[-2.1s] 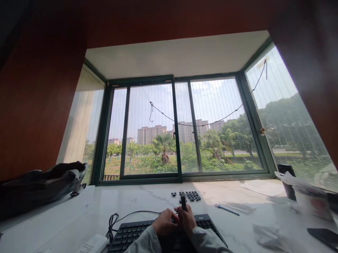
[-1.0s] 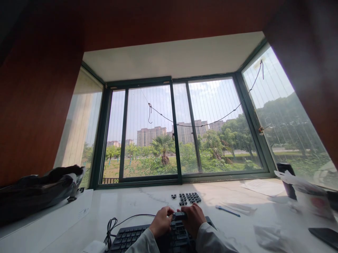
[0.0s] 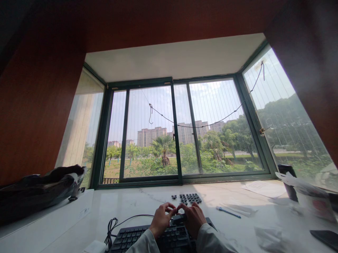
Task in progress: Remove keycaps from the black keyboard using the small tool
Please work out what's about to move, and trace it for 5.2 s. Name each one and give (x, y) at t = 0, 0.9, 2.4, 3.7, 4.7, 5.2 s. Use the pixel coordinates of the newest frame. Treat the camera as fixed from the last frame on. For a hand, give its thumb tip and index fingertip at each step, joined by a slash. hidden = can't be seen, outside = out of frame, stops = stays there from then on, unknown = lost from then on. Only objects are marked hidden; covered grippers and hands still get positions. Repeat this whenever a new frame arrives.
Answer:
left hand: (178, 209)/(176, 210) (177, 212)/(178, 210) (179, 216)/(179, 214) (176, 217)/(178, 213) stops

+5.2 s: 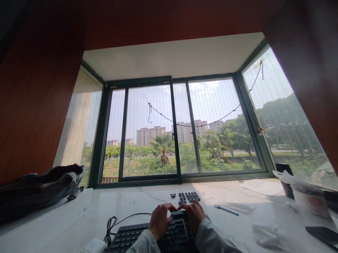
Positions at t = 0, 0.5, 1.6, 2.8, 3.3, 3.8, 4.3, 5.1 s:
small black keycap puller tool: (179, 214) (180, 214) (181, 211) (195, 205) (196, 202) (197, 203) (196, 204) (194, 204)
black keycap: hidden hidden (174, 211) (169, 209) (169, 200) (176, 196) hidden hidden
left hand: (173, 215)/(177, 212) (174, 215)/(177, 212) (173, 216)/(174, 211) (171, 211)/(171, 209) (170, 202)/(169, 201) (175, 199)/(173, 201) (175, 199)/(174, 200) (181, 197)/(179, 197)
right hand: (184, 217)/(179, 209) (184, 216)/(179, 210) (183, 209)/(183, 212) (201, 209)/(202, 209) (202, 205)/(204, 207) (202, 207)/(204, 208) (202, 207)/(204, 208) (200, 207)/(201, 207)

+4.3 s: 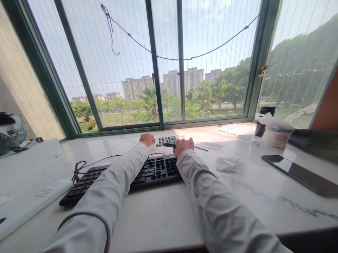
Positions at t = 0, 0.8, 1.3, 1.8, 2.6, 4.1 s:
small black keycap puller tool: (170, 145) (168, 145) (166, 145) (167, 140) (165, 146) (156, 150)
left hand: (154, 142)/(152, 143) (157, 141)/(156, 141) (150, 155)/(149, 154) (148, 161)/(148, 161) (151, 169)/(151, 167) (151, 172)/(151, 168)
right hand: (176, 148)/(178, 148) (173, 148)/(175, 148) (168, 144)/(169, 146) (157, 138)/(158, 146) (156, 140)/(157, 151) (142, 149)/(154, 159)

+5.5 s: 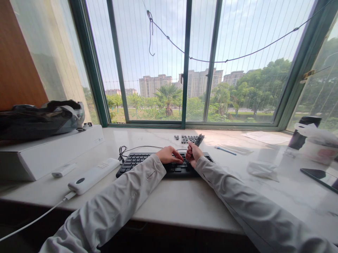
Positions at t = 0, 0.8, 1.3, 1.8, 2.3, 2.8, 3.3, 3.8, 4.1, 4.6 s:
small black keycap puller tool: (197, 143) (193, 144) (193, 144) (192, 144) (199, 142) (186, 151) (184, 152) stops
left hand: (183, 163)/(183, 161) (184, 164)/(182, 161) (184, 164)/(182, 161) (184, 164)/(182, 162) (183, 158)/(181, 157) (180, 151)/(179, 149) (177, 152)/(179, 149) (180, 144)/(179, 147) (180, 144)/(179, 147) (179, 147)/(180, 145)
right hand: (188, 141)/(191, 149) (182, 141)/(189, 150) (183, 142)/(189, 151) (182, 143)/(188, 151) (187, 138)/(193, 148) (183, 151)/(185, 152) (184, 151)/(185, 150) (183, 148)/(183, 144) stops

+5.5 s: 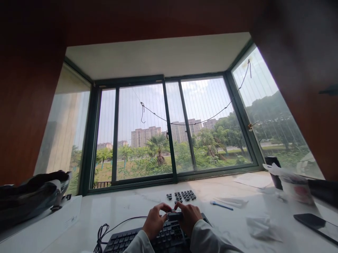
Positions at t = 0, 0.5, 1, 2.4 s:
left hand: (170, 214)/(172, 211) (169, 215)/(172, 212) (168, 218)/(172, 213) (167, 220)/(172, 215)
right hand: (177, 215)/(175, 210) (177, 216)/(176, 212) (178, 219)/(176, 213) (180, 222)/(176, 215)

